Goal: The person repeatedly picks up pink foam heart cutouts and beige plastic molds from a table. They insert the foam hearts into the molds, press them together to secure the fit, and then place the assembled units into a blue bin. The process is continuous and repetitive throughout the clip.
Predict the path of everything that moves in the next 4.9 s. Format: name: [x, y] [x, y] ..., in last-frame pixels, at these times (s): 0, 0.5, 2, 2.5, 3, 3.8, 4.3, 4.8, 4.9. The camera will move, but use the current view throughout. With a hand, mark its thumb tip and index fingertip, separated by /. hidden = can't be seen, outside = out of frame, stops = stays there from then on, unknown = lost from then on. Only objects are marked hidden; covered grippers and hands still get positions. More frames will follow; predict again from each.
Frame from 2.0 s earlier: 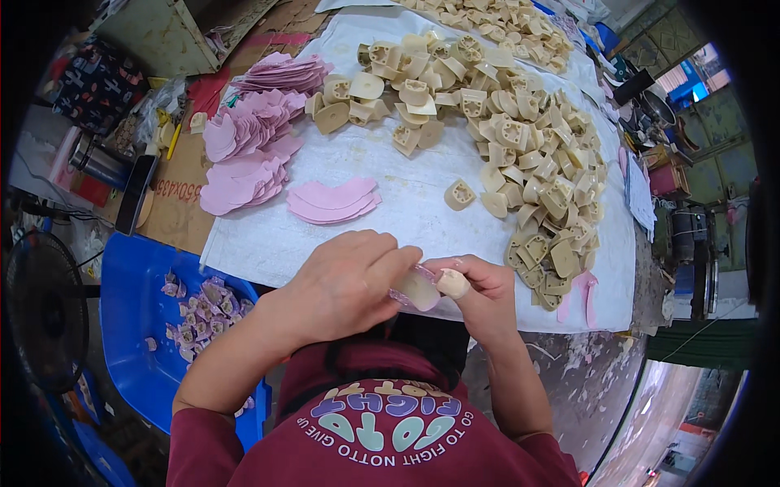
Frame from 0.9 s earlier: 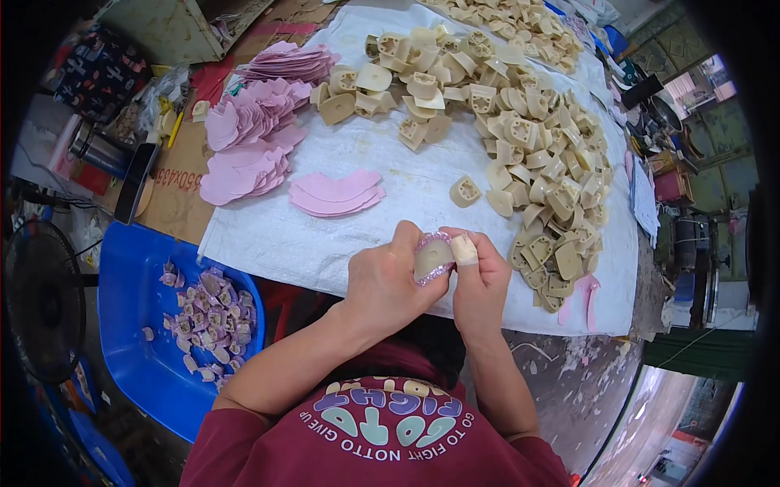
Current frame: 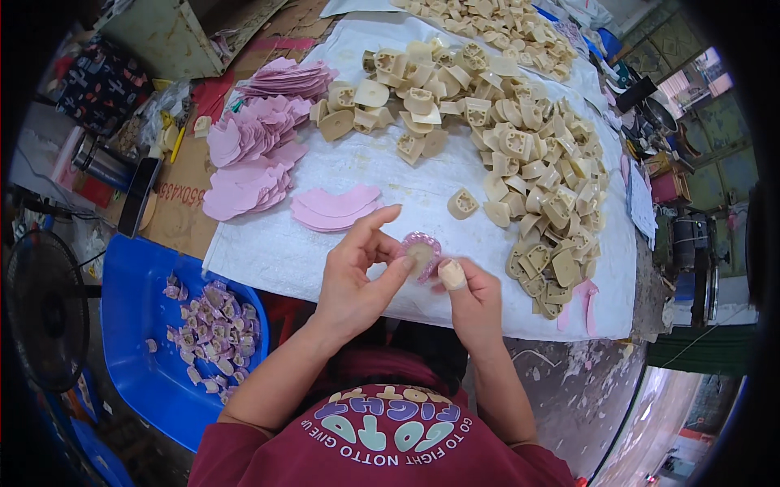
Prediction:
beige plastic mold: [462, 205] [462, 205] hidden [461, 203] [385, 271] [416, 282] [420, 282] stops
pink foam cutout: [335, 203] [335, 203] [407, 179] [364, 238] [391, 219] [393, 245] [391, 248] [409, 261] [407, 269]
left hand: [409, 262]/[400, 213] [430, 267]/[451, 261] [340, 249]/[338, 226] [360, 229]/[369, 221] [372, 209]/[392, 207] [384, 238]/[414, 231] [386, 241]/[417, 237] [397, 259]/[412, 264] [402, 272]/[415, 276]
right hand: [440, 265]/[425, 260] [434, 287]/[417, 298] [422, 203]/[427, 194] [448, 210]/[456, 191] [373, 299]/[382, 250] [426, 292]/[435, 268] [428, 291]/[439, 270] [439, 296]/[438, 274] [435, 298]/[436, 279]

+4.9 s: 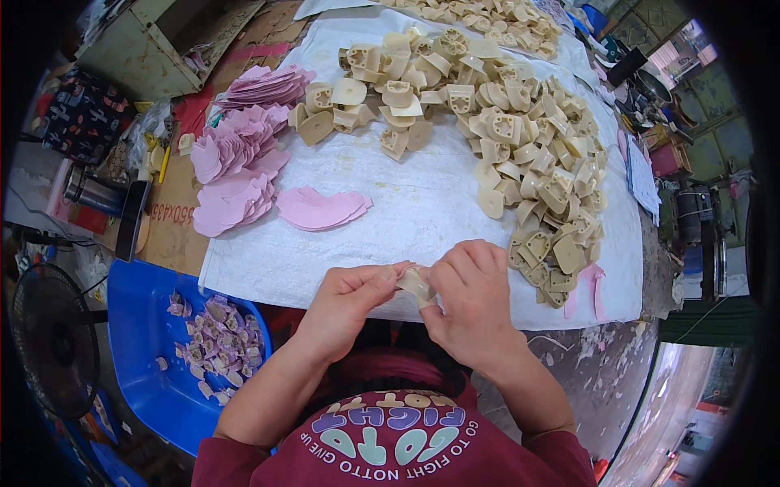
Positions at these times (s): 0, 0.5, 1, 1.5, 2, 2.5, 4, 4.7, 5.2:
beige plastic mold: [414, 286] [408, 307] [427, 299] [441, 322] [422, 409] [426, 387] [432, 262] [414, 268] [394, 262]
pink foam cutout: [398, 273] [389, 316] [404, 305] [418, 344] [457, 377] [449, 385] hidden [420, 241] [394, 242]
left hand: [395, 275]/[409, 277] [403, 305]/[419, 266] [404, 286]/[421, 280] [423, 320]/[431, 314] [407, 412]/[407, 430] [406, 387]/[412, 402] [424, 262]/[422, 236] [395, 230]/[402, 182] [381, 217]/[388, 176]
right hand: [432, 299]/[430, 280] [419, 317]/[424, 301] [420, 308]/[423, 289] [433, 333]/[441, 313] [475, 398]/[457, 336] [456, 402]/[447, 382] [451, 269]/[451, 257] [435, 258]/[417, 221] [396, 261]/[389, 212]

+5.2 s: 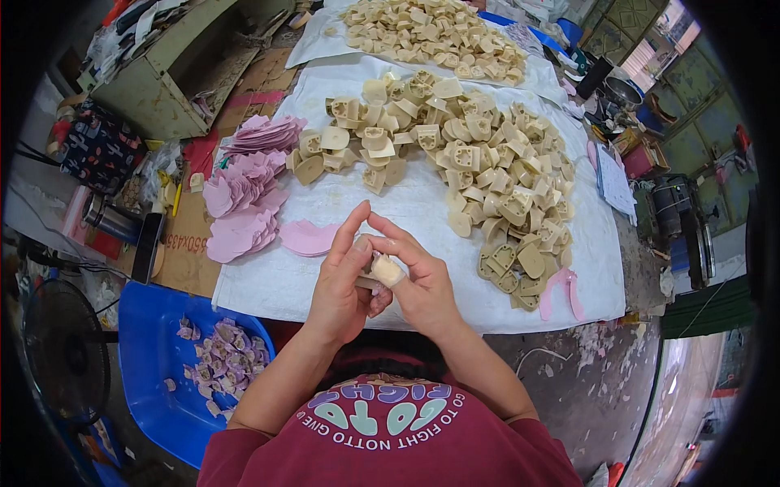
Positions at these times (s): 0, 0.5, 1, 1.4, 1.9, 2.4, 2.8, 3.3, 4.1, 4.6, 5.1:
beige plastic mold: [372, 274] [396, 278] [395, 289] [390, 277] [395, 263] [387, 253] [377, 238] hidden hidden hidden hidden
pink foam cutout: [370, 258] [386, 271] [383, 297] [381, 286] [393, 251] [386, 239] [376, 228] hidden hidden hidden hidden
left hand: [358, 239]/[365, 208] [380, 287]/[369, 213] [374, 296]/[403, 241] [376, 292]/[378, 257] [400, 273]/[376, 252] [402, 266]/[371, 247] [377, 246]/[365, 208] [337, 269]/[346, 286] [162, 245]/[139, 230] [182, 237]/[143, 218] [324, 278]/[317, 262]
right hand: [373, 273]/[366, 236] [398, 294]/[388, 252] [405, 264]/[393, 257] [402, 263]/[389, 252] [420, 240]/[397, 232] [403, 252]/[389, 229] [409, 250]/[397, 245] [359, 289]/[353, 307] [382, 291]/[375, 279] [325, 257]/[323, 246] [331, 249]/[332, 243]

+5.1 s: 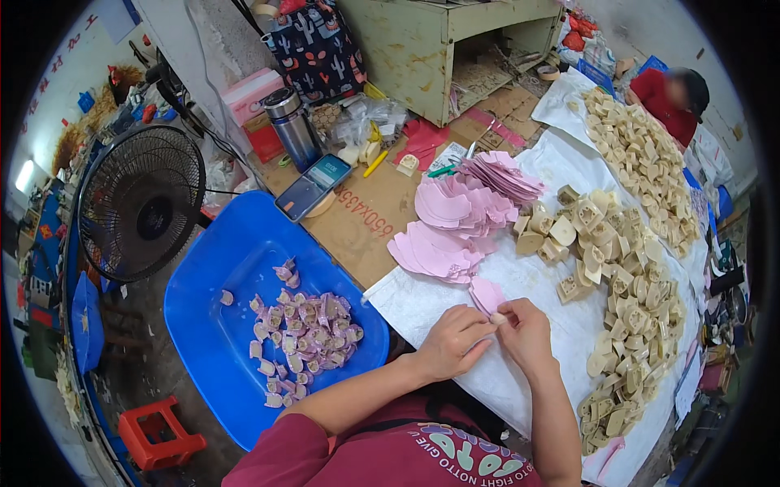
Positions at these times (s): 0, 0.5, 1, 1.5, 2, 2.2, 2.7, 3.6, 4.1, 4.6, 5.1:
pink foam cutout: [486, 296] [481, 296] [542, 309] [551, 321] [543, 284] [584, 273] [613, 319] [575, 275] [559, 334] [558, 360] [584, 383]
beige plastic mold: hidden hidden hidden hidden hidden hidden [582, 338] [539, 317] [517, 377] [518, 391] [545, 402]
handful of beige plastic molds: hidden hidden [596, 252] [596, 252] [593, 243] [587, 316] [578, 356] [583, 352] stops
left hand: [484, 344]/[492, 329] [447, 321]/[452, 309] [486, 332]/[497, 318] [524, 307]/[528, 303] [512, 272]/[521, 267] [556, 256]/[566, 248] [594, 303]/[598, 300] [542, 253]/[542, 282] [532, 313]/[536, 299] [535, 334]/[542, 326] [541, 367]/[560, 359]
right hand: [499, 319]/[501, 314] [494, 316]/[500, 313] [534, 316]/[532, 315] [543, 329]/[550, 313] [578, 255]/[597, 225] [569, 323]/[602, 295] [563, 370]/[593, 340] [579, 358]/[601, 335] [511, 394]/[521, 360] [521, 400]/[534, 376] [546, 408]/[564, 400]

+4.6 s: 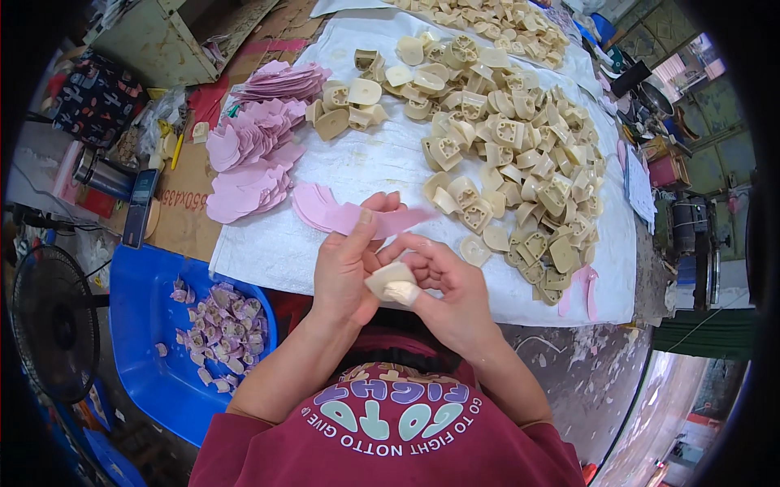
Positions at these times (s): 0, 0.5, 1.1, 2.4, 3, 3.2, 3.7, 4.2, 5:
pink foam cutout: [378, 222] [379, 243] [380, 243] [387, 278] [389, 276] [389, 275] [432, 256] [435, 266] [430, 267]
beige plastic mold: [389, 280] [412, 279] [416, 277] [407, 266] [413, 250] [412, 255] [403, 277] [417, 272] [417, 256]
left hand: [364, 208]/[382, 195] [370, 240]/[405, 219] [372, 236]/[407, 218] [401, 268]/[421, 219] [396, 240]/[401, 233] [396, 246]/[404, 241] [391, 295]/[396, 284] [399, 290]/[410, 277] [406, 264]/[414, 249]
right hand: [401, 287]/[399, 253] [426, 284]/[430, 266] [423, 282]/[435, 265] [421, 273]/[417, 256] [408, 260]/[418, 246] [406, 265]/[414, 248] [427, 281]/[478, 194] [451, 279]/[432, 254] [415, 278]/[429, 257]

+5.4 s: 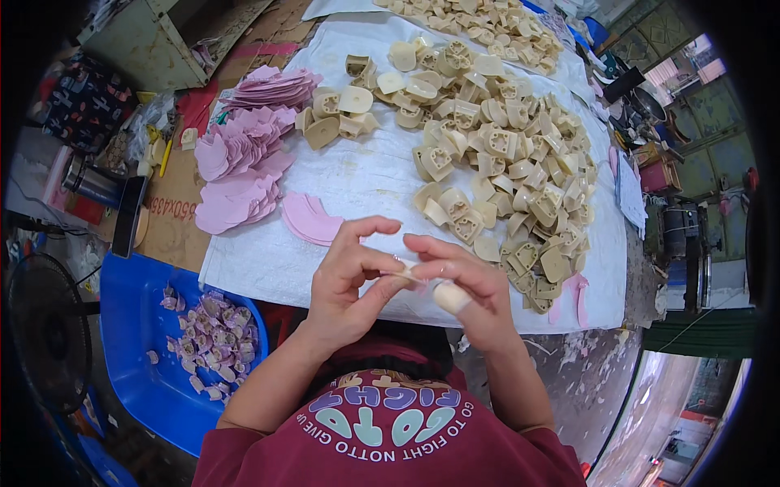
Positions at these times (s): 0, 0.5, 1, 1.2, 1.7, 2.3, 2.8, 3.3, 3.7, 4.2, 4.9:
pink foam cutout: [418, 282] [406, 291] [383, 270] [380, 272] [373, 278] [390, 265] [383, 262] [401, 291] [394, 299] [396, 266] [400, 244]
beige plastic mold: [406, 275] [401, 270] [395, 271] [397, 263] [383, 271] [383, 269] [395, 270] [413, 280] [404, 290] [399, 277] [400, 258]
left hand: [402, 276]/[400, 268] [401, 275]/[397, 263] [393, 272]/[393, 266] [390, 268]/[394, 250] [355, 243]/[380, 215] [373, 237]/[376, 203] [378, 272]/[379, 206] [396, 294]/[429, 226] [384, 307]/[395, 262] [396, 293]/[384, 264] [411, 274]/[383, 252]
right hand: [436, 289]/[418, 272] [416, 277]/[410, 265] [416, 273]/[413, 266] [415, 273]/[414, 266] [401, 275]/[400, 228] [382, 284]/[373, 241] [398, 293]/[390, 236] [435, 258]/[410, 245] [414, 276]/[399, 268] [421, 266]/[401, 255] [418, 261]/[400, 233]

